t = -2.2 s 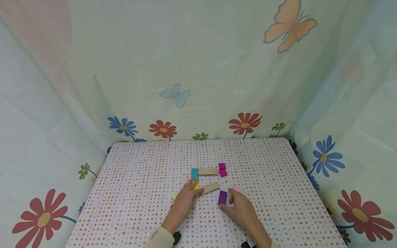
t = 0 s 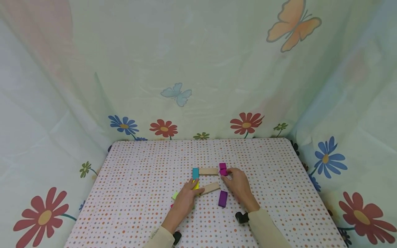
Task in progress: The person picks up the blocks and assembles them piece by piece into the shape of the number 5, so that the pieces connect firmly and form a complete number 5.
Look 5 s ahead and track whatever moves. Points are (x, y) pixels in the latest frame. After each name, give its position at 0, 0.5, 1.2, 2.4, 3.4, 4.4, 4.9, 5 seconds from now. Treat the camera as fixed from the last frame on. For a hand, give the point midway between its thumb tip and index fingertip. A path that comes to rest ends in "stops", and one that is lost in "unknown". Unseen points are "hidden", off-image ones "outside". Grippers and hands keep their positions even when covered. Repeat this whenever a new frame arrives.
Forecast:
magenta cube: (224, 172) (224, 173) (225, 178) (224, 184) stops
right hand: (233, 174) (233, 174) (234, 179) (234, 185) (233, 185) (233, 181) (237, 174) (237, 173)

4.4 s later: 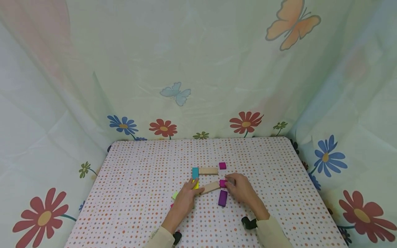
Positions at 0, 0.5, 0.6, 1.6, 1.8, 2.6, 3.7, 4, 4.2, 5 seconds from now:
right hand: (233, 180) (237, 173) (237, 172) (233, 166) (233, 166) (235, 173) (232, 171) (231, 171) (232, 171) (233, 185)

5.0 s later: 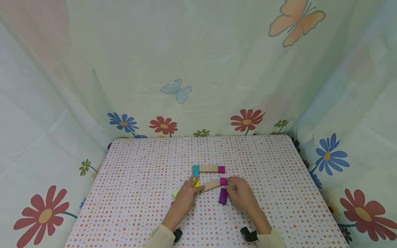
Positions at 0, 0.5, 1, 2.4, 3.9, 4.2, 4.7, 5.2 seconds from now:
light pink rectangular block: (239, 192) (239, 192) (239, 192) (239, 192) (239, 193) (238, 196) (236, 203) (232, 208)
right hand: (234, 184) (232, 195) (231, 199) (235, 195) (247, 192) (245, 195) (242, 202) (239, 208)

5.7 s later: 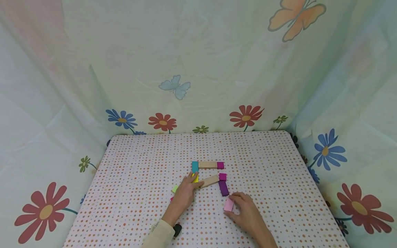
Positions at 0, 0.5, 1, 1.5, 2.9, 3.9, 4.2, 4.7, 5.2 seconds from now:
left hand: (207, 184) (207, 184) (207, 184) (207, 185) (207, 185) (207, 185) (207, 184) (204, 182) (198, 188)
right hand: (236, 205) (237, 207) (236, 208) (233, 207) (237, 184) (231, 182) stops

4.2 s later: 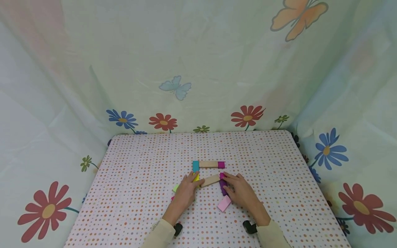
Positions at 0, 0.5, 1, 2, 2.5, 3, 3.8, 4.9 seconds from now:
green rectangular block: hidden (192, 197) (192, 197) (188, 197) (194, 199) (200, 204) (210, 210) (211, 210)
left hand: (208, 183) (204, 182) (198, 188) (196, 198) (201, 200) (207, 205) (218, 210) (213, 204)

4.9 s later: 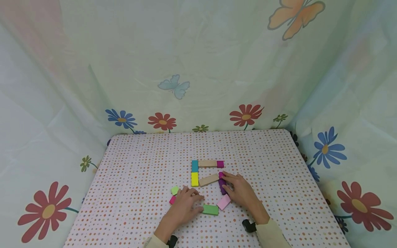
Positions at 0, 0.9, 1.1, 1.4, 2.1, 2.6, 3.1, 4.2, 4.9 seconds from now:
pale lime cube: (175, 190) (175, 190) (175, 190) (175, 190) (178, 191) (187, 197) (194, 205) (197, 207) (197, 207)
left hand: (213, 203) (188, 190) (187, 190) (186, 189) (189, 190) (198, 198) (205, 206) (209, 207) (204, 203)

